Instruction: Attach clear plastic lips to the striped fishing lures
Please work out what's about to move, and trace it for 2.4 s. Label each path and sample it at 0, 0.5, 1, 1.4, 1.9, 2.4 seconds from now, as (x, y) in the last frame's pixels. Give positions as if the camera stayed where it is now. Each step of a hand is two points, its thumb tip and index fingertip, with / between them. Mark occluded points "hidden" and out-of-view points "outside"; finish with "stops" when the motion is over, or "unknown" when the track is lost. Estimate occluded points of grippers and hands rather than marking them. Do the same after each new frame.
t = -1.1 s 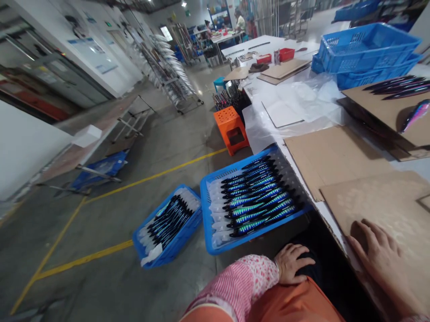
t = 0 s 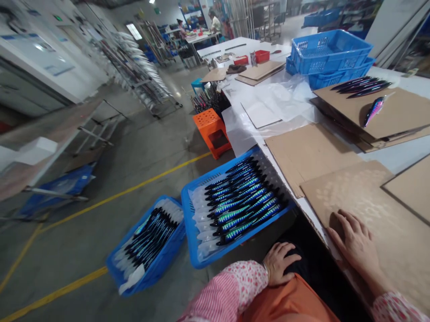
left hand: (297, 280)/(301, 258) (299, 280)/(301, 259) (299, 280)/(301, 259) (298, 278)/(301, 258) (276, 227)/(270, 212) (274, 205)/(265, 194)

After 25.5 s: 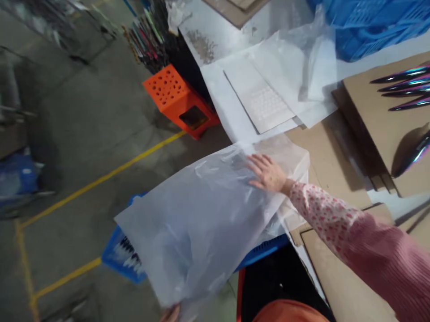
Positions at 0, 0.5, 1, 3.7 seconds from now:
translucent plastic sheet: (205, 215) (208, 239) (205, 232) (221, 224)
right hand: (250, 183)/(248, 166) (254, 248)/(248, 231) (263, 210)/(266, 207) unknown

